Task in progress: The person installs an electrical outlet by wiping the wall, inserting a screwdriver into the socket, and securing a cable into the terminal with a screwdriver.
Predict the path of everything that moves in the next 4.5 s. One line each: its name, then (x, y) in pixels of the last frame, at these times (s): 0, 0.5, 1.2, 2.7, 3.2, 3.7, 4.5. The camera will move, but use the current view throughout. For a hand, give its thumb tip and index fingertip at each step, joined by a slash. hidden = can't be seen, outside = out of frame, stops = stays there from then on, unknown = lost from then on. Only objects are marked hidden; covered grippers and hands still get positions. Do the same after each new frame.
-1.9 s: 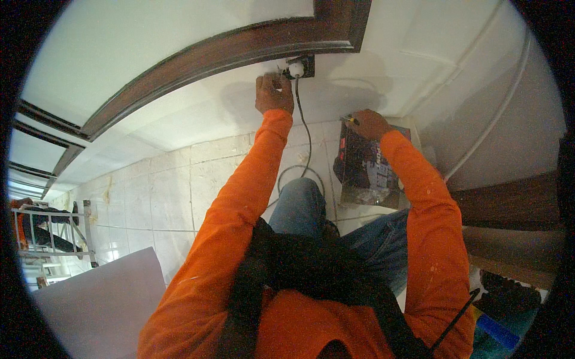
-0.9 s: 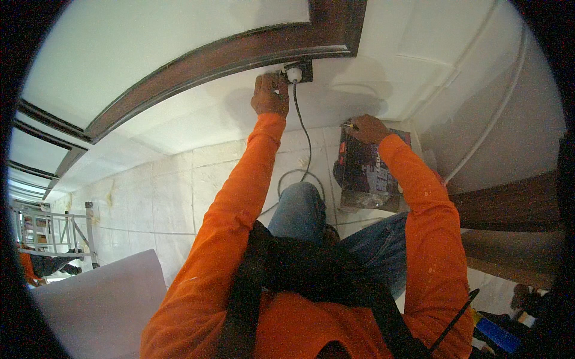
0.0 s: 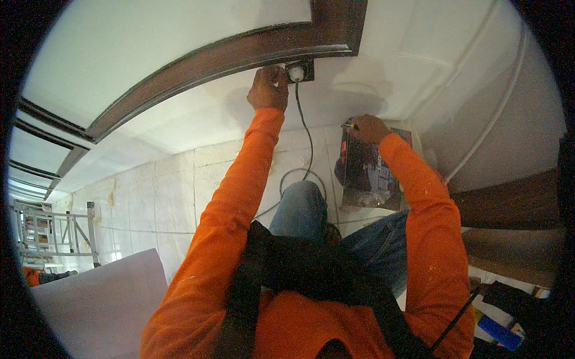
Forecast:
yellow and black utility knife: (352, 127) (352, 126) (345, 128) (284, 79) (283, 79) (305, 119) (293, 84)
left hand: (283, 72)/(276, 73) (285, 74)/(275, 74) (274, 84)/(273, 83) (230, 234)/(203, 242) (230, 235)/(205, 242) (235, 229)/(211, 239) (233, 233)/(205, 239)
right hand: (349, 130)/(353, 125) (348, 130)/(353, 125) (326, 124)/(333, 125) (281, 83)/(286, 75) (281, 83)/(286, 76) (294, 118)/(300, 114) (286, 68)/(295, 67)

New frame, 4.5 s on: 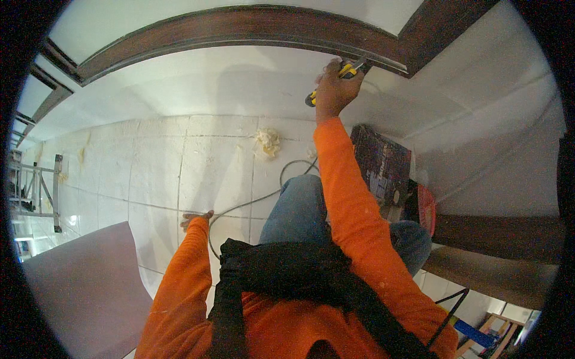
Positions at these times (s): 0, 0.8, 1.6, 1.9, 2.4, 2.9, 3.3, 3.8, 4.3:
yellow and black utility knife: (334, 81) (339, 78) (335, 88) (332, 82) (344, 90) (363, 103) (378, 123) (358, 124) (359, 128)
strip of white masking tape: hidden hidden (340, 63) (337, 61) (344, 61) (363, 69) (391, 98) (367, 108) (370, 110)
right hand: (335, 63)/(342, 65) (334, 63)/(336, 66) (334, 72)/(336, 74) (330, 64)/(332, 67) (344, 68)/(344, 71) (369, 79)/(368, 82) (391, 97)/(387, 103) (360, 102)/(362, 102) (365, 108)/(365, 109)

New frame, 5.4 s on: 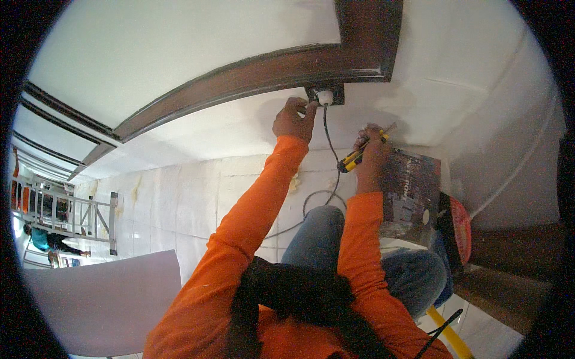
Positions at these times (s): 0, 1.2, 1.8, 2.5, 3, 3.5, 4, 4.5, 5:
yellow and black utility knife: (363, 150) (361, 154) (359, 157) (355, 157) (353, 157) (355, 158) (355, 159) (342, 162) (336, 166)
strip of white masking tape: (362, 135) hidden (363, 138) (358, 138) (356, 139) (357, 141) (358, 142) (327, 141) (318, 147)
left hand: (314, 103)/(304, 108) (319, 101)/(313, 104) (305, 103)/(299, 103) (306, 104)/(303, 102) (299, 109)/(300, 115) (307, 113)/(312, 116) (322, 149)/(323, 152) (318, 151)/(324, 150) (317, 151)/(323, 147)
right hand: (368, 126)/(368, 128) (373, 128)/(371, 131) (370, 130)/(367, 133) (365, 132)/(362, 133) (363, 131)/(360, 136) (366, 134)/(361, 136) (364, 135)/(361, 139) (336, 137)/(333, 136) (322, 148)/(320, 151)

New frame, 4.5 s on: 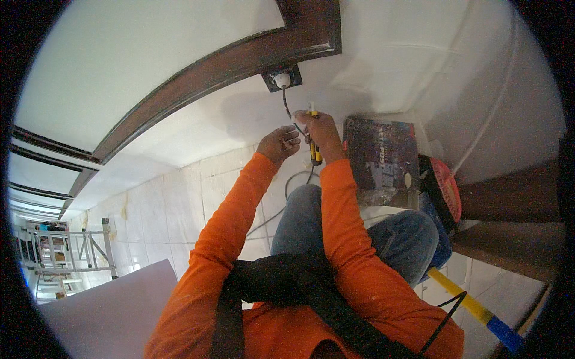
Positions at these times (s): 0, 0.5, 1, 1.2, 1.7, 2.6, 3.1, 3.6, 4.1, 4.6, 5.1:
yellow and black utility knife: (314, 136) (309, 141) (311, 132) (298, 107) (297, 96) (288, 95) (296, 97) (293, 111) stops
left hand: (289, 132)/(295, 130) (288, 130)/(293, 127) (258, 149)/(264, 153) (250, 185)/(255, 192) (261, 217)/(263, 220) (247, 230)/(245, 226) (257, 233)/(254, 227) (257, 232)/(257, 225) (259, 230)/(258, 224) (260, 231)/(259, 225) (262, 227)/(262, 221)
right hand: (304, 113)/(301, 114) (291, 127)/(291, 130) (304, 105)/(304, 105) (296, 101)/(296, 96) (297, 98)/(295, 92) (288, 95)/(288, 91) (295, 98)/(294, 96) (291, 89)/(292, 93) (295, 90)/(293, 100) stops

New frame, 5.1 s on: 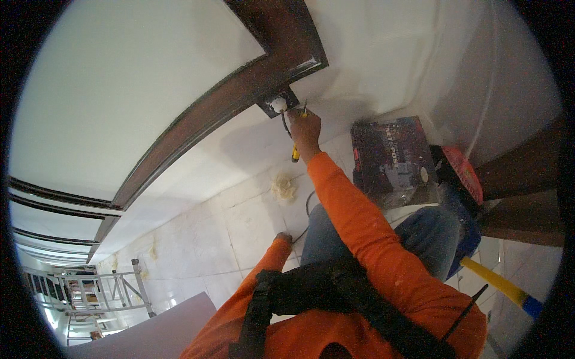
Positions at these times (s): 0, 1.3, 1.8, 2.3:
yellow and black utility knife: (300, 133) (419, 102) (382, 74) (281, 237)
crumpled wad of masking tape: (284, 187) (302, 156) (312, 147) (267, 271)
left hand: (291, 246)/(290, 240) (314, 171)/(303, 151) (318, 169)/(317, 161) (290, 253)/(293, 260)
right hand: (293, 110)/(295, 116) (409, 60)/(403, 61) (347, 73)/(343, 77) (307, 225)/(312, 228)

